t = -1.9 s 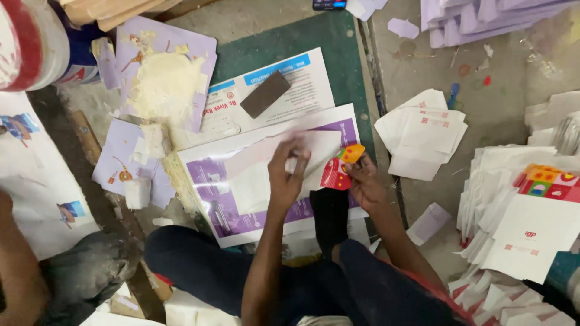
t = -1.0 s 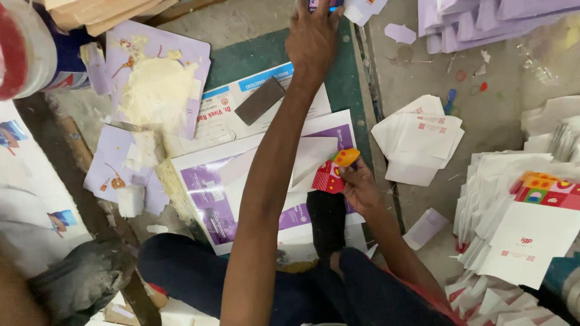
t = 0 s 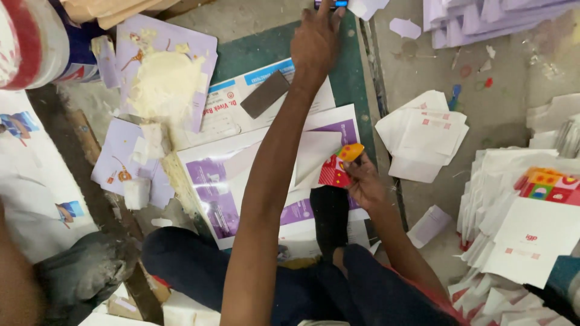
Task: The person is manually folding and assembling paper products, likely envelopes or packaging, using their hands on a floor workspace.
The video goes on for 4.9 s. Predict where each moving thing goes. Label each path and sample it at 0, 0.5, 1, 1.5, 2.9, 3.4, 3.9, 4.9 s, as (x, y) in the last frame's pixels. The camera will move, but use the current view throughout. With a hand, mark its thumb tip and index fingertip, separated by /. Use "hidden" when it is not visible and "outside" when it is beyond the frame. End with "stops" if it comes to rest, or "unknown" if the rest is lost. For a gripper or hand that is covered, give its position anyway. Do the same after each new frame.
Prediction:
stack of white paper envelopes with red and orange printed flaps: (313, 163) (315, 162) (309, 166) (308, 165) (305, 162) (305, 158) (306, 158) (290, 170)
left hand: (341, 11)/outside (326, 107)/(315, 82) (302, 180)/(297, 168) (304, 184)/(302, 175) (310, 184)/(305, 172) (312, 180)/(304, 167) (312, 176)/(307, 165) (291, 181)/(274, 163)
right hand: (348, 164)/(351, 146) (350, 163)/(352, 143) (354, 159)/(356, 146) (356, 160)/(356, 152) (359, 164)/(360, 154) (360, 163)/(363, 152) (361, 165)/(362, 151) (300, 148)/(314, 142)

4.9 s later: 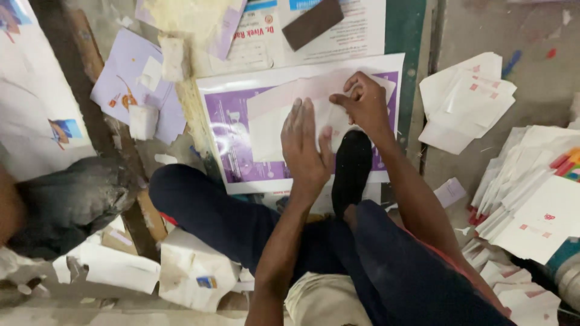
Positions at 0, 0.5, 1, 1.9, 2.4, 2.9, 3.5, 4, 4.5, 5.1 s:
stack of white paper envelopes with red and orange printed flaps: (317, 116) (323, 124) (323, 122) (320, 119) (312, 150) (345, 145) (356, 150) (344, 148) (336, 146) (334, 136)
left hand: (320, 126)/(304, 104) (276, 162)/(257, 150) (280, 156)/(274, 155) (287, 145)/(282, 139) (288, 147)/(289, 133) (302, 153)/(321, 113) (302, 152)/(324, 115) (295, 135)/(330, 111) (294, 122)/(310, 127) (310, 152)/(310, 150)
right hand: (330, 95)/(345, 91) (336, 131)/(339, 113) (288, 150)/(276, 130) (348, 113)/(341, 89) (334, 167)/(326, 148) (345, 166)/(365, 135) (356, 158)/(369, 132) (354, 148)/(359, 140) (325, 164)/(338, 150) (333, 145)/(338, 126)

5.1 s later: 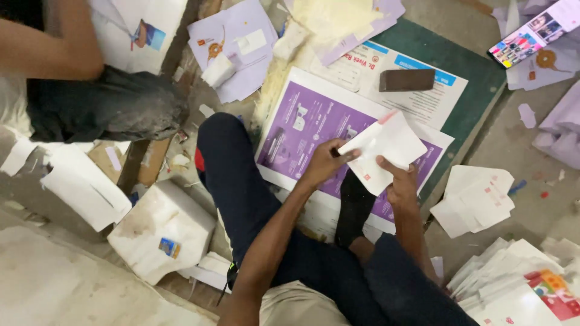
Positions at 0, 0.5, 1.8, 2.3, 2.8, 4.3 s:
stack of white paper envelopes with red and orange printed flaps: (382, 150) (364, 142) (377, 154) stops
left hand: (359, 153)/(354, 153) (348, 148)/(337, 133) (325, 143)/(332, 127) (329, 146)/(330, 122) (367, 153)/(360, 152) (368, 150)/(380, 136)
right hand: (378, 157)/(385, 145) (381, 149)/(384, 138) (395, 160)/(396, 149) (394, 161)/(400, 149) (398, 162)/(398, 158) (394, 165)/(392, 152)

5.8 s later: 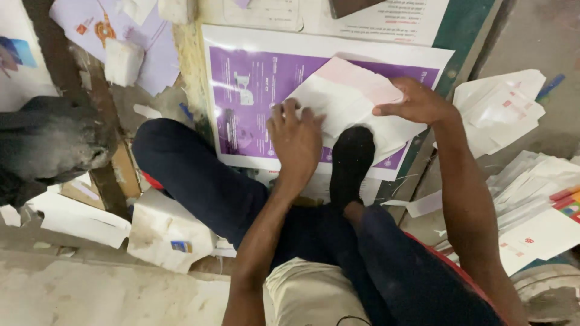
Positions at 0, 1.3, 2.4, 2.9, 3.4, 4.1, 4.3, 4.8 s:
stack of white paper envelopes with red and orange printed flaps: (349, 104) (353, 116) (354, 108) (318, 129) (362, 132) (366, 142) (383, 138) (377, 151)
left hand: (323, 119)/(309, 115) (344, 115)/(344, 63) (317, 130)/(329, 69) (269, 118)/(274, 90) (336, 149)/(327, 108) (336, 158)/(337, 126) (345, 146)/(356, 105) (362, 140)/(354, 101)
right hand: (372, 116)/(373, 98) (376, 122)/(376, 104) (371, 113)/(373, 100) (356, 153)/(347, 135) (366, 141)/(384, 130) (365, 148)/(382, 140) (376, 148)/(396, 144) (378, 158)/(394, 147)

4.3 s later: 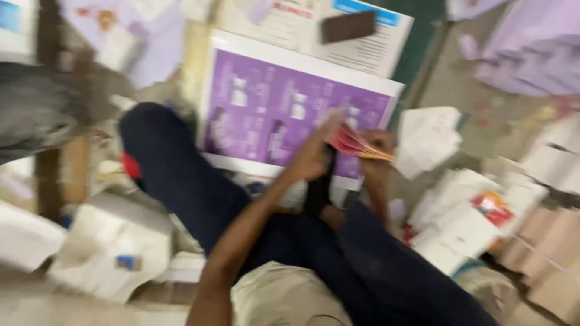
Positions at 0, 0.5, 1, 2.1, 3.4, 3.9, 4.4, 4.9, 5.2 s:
stack of white paper envelopes with red and orange printed flaps: (357, 144) (354, 152) (348, 147) (344, 176) (329, 140) (335, 136) (319, 143) (316, 144) (314, 130)
left hand: (326, 153)/(334, 118) (341, 144)/(335, 110) (329, 151)/(342, 118) (344, 203)/(347, 150) (322, 137)/(310, 117) (326, 145)/(323, 127) (310, 148)/(308, 135) (299, 133)/(297, 122) (291, 140)/(288, 124)
right hand: (352, 152)/(368, 148) (355, 157)/(367, 149) (354, 149)/(362, 140) (341, 176)/(338, 164) (344, 141)/(349, 132) (343, 140)/(349, 126) (326, 147)/(335, 134) (313, 141)/(326, 134) (312, 138)/(322, 133)

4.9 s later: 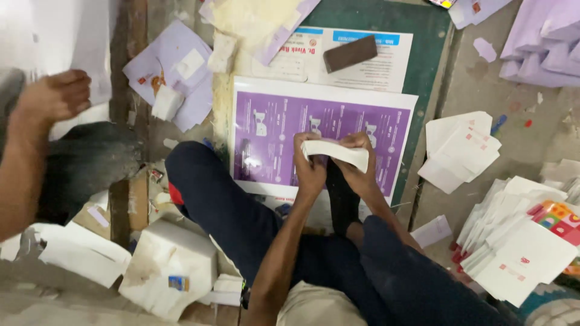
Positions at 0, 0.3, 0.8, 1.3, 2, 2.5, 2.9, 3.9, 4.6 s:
stack of white paper envelopes with red and orange printed flaps: (335, 154) (334, 140) (322, 150) (310, 138) (304, 126) (296, 129) (291, 131) (298, 125) (303, 129)
left hand: (318, 143)/(316, 132) (311, 150)/(308, 135) (307, 141)/(313, 141) (293, 134)/(278, 130) (292, 136)/(282, 136) (259, 128)/(259, 132) (313, 141)/(311, 138) (314, 140)/(299, 110) (309, 140)/(303, 152)
right hand: (332, 151)/(345, 144) (332, 149)/(343, 144) (330, 150)/(329, 130) (315, 137)/(321, 120) (295, 145)/(296, 128) (299, 148)/(307, 118) (312, 147)/(317, 113) (334, 136)/(338, 116) (346, 142)/(350, 136)

